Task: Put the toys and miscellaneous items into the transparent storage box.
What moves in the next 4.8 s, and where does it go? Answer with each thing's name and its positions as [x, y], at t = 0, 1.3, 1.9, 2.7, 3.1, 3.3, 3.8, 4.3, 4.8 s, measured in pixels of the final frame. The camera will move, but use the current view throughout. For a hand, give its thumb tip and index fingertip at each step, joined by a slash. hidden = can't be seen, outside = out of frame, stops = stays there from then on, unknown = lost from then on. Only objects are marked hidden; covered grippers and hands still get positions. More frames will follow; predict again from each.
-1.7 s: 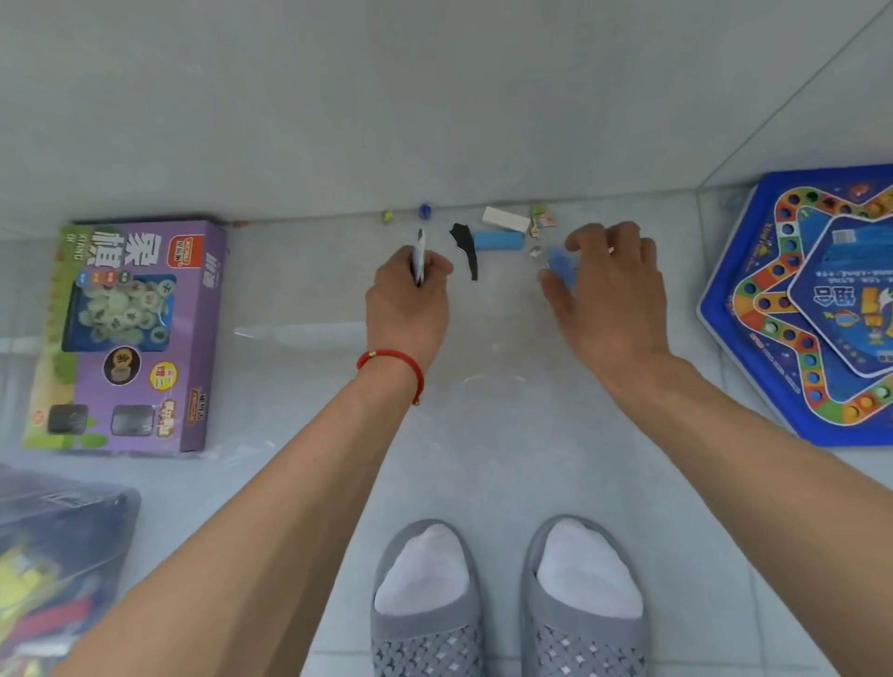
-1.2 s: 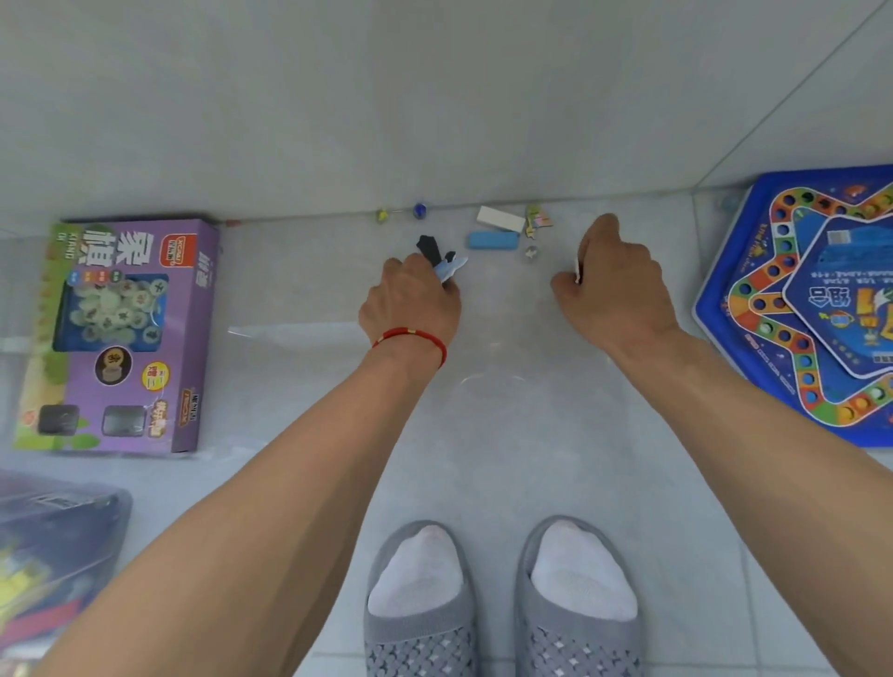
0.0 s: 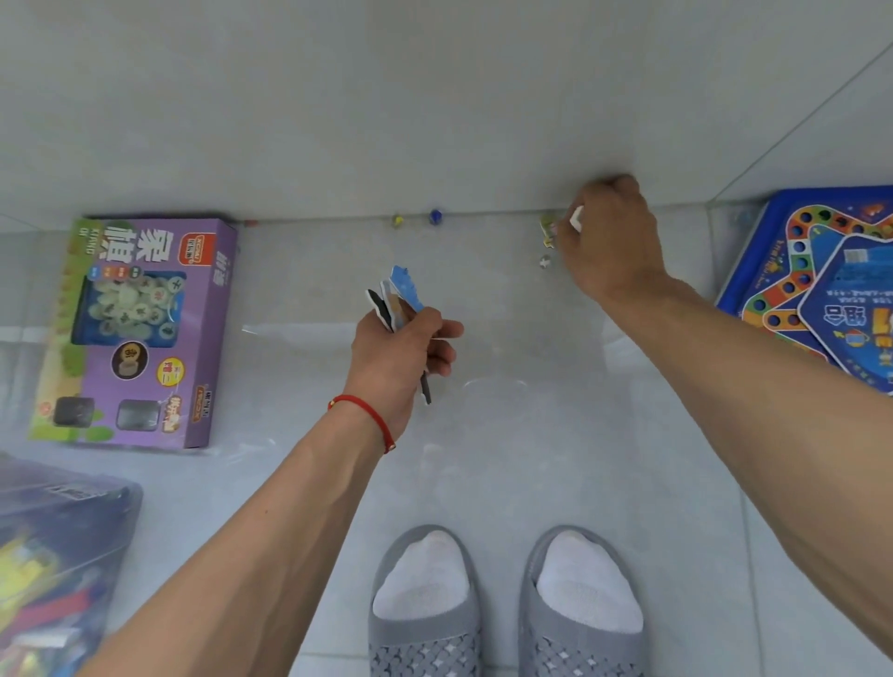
blue marble: [435, 216] [435, 216] [435, 216] [435, 216] [435, 216] [436, 216] [458, 229] [487, 389] [479, 419]
yellow marble: [398, 221] [398, 221] [398, 221] [398, 221] [419, 221] [425, 222] hidden hidden hidden
small yellow-green trinket: [548, 228] hidden hidden hidden [696, 238] hidden hidden hidden hidden
clear glass marble: [744, 219] [744, 219] [744, 219] [744, 219] [744, 219] [744, 219] [744, 219] [744, 219] [621, 308]

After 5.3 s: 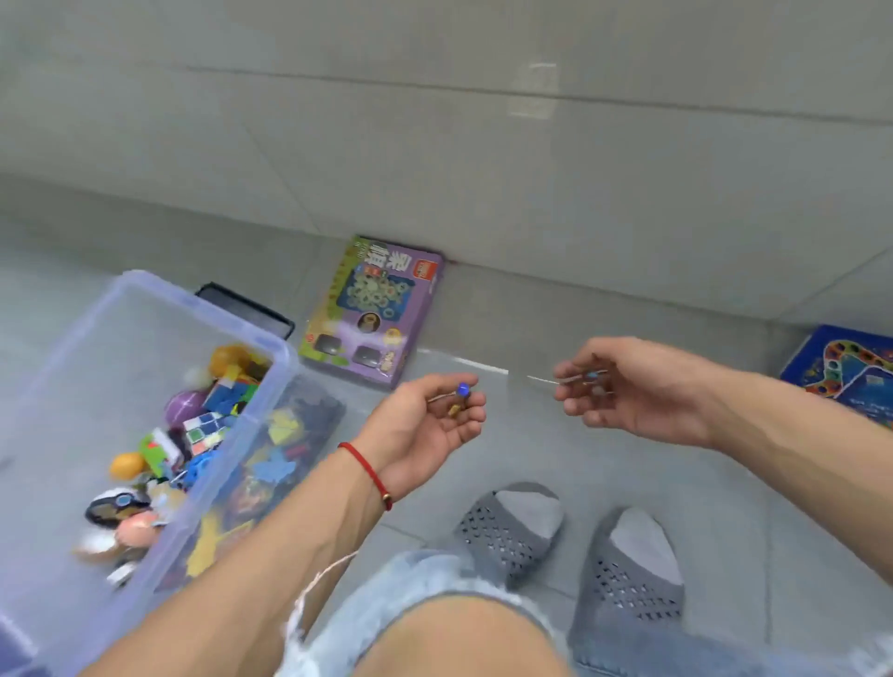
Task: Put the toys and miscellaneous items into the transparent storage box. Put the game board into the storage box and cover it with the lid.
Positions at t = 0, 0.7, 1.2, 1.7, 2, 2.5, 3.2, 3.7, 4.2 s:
purple chess game box: [374, 309] [374, 309] [389, 299] [399, 312] [399, 257] [138, 403] [208, 439] [263, 443] [263, 443]
blue hexagonal game board: [846, 370] [846, 370] [846, 370] [846, 370] [846, 370] [846, 370] [846, 370] [846, 370] outside
left hand: [465, 386]/[479, 383] [72, 431]/[90, 410] [305, 394]/[269, 317] [290, 381]/[259, 329] [232, 365]/[234, 352] outside [118, 438]/[125, 402] [692, 274]/[678, 271] [797, 399]/[792, 394]
right hand: [573, 366]/[561, 376] [215, 309]/[246, 315] [366, 350]/[410, 339] [379, 323]/[411, 336] [385, 296]/[406, 310] [126, 372]/[153, 382] [390, 304]/[395, 311] [785, 330]/[776, 328] [861, 460]/[870, 489]

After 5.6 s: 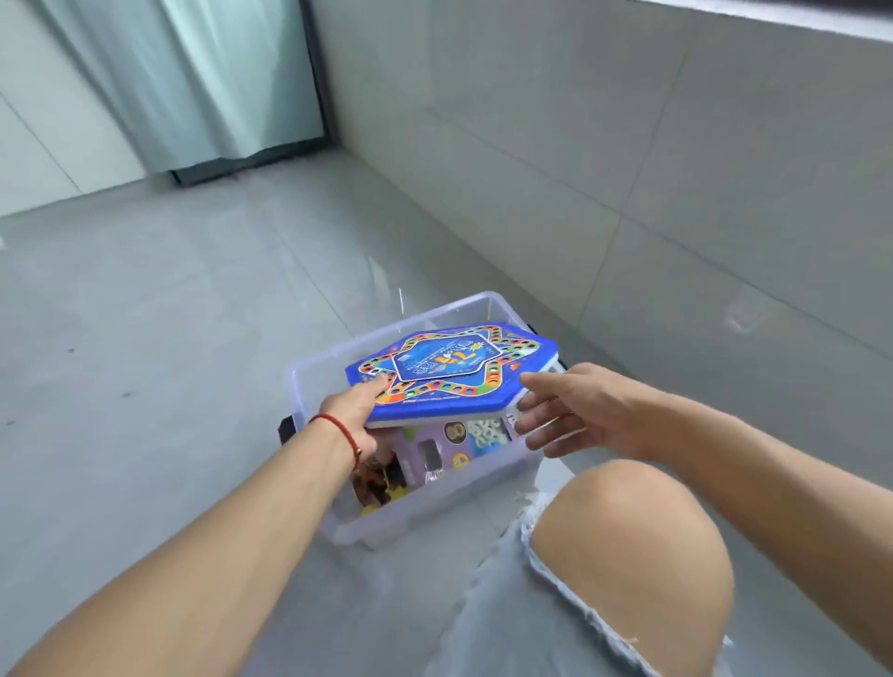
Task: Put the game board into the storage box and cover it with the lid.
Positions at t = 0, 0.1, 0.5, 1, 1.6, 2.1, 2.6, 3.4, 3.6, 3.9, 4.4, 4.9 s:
transparent lid with black handle: [335, 611] [335, 611] [335, 611] [335, 611] outside outside outside [234, 459] [399, 425] [444, 391] [443, 379] [441, 374]
blue hexagonal game board: [449, 367] [431, 395] [438, 409] [435, 412] stops
left hand: [394, 382]/[392, 386] [376, 396]/[375, 397] [375, 425]/[358, 422] [406, 434]/[405, 419] [212, 652]/[206, 608] [217, 672]/[220, 646] outside [252, 405]/[250, 391] [386, 394]/[387, 381] [416, 382]/[416, 371] [439, 392]/[432, 375] [450, 398]/[448, 361]
right hand: [521, 380]/[522, 413] [523, 402]/[521, 420] [521, 434]/[495, 414] [514, 455]/[491, 419] [243, 524]/[249, 507] [289, 563]/[296, 551] [277, 522]/[283, 515] [420, 353]/[428, 358] [520, 355]/[522, 351] [585, 389]/[581, 368] [558, 361]/[559, 379] [543, 348]/[553, 363]

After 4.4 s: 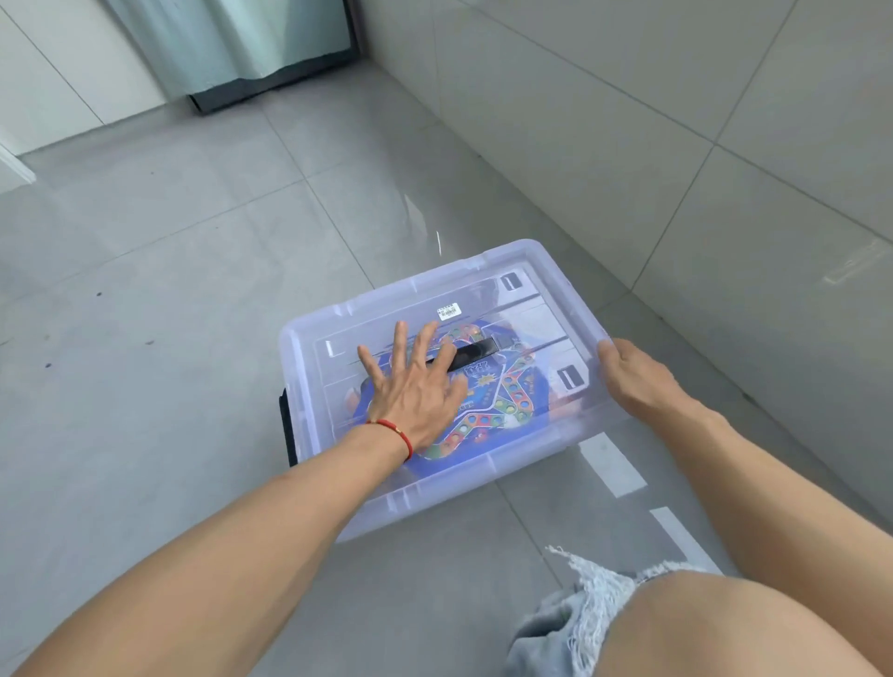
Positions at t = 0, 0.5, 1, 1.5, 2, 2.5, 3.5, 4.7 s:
transparent storage box: [453, 398] [453, 392] [456, 403] [459, 418] [461, 421] [675, 462] hidden outside
transparent lid with black handle: [449, 380] [445, 371] [446, 390] [433, 423] [457, 440] [769, 490] hidden outside
left hand: [456, 373]/[450, 350] [469, 382]/[468, 336] [467, 395]/[474, 350] [320, 404]/[317, 438] [330, 395]/[313, 400] [494, 265]/[512, 303] outside outside
right hand: [606, 343]/[606, 362] [589, 327]/[600, 343] [614, 359]/[627, 377] [619, 401]/[643, 395] [621, 416]/[628, 430] outside unknown

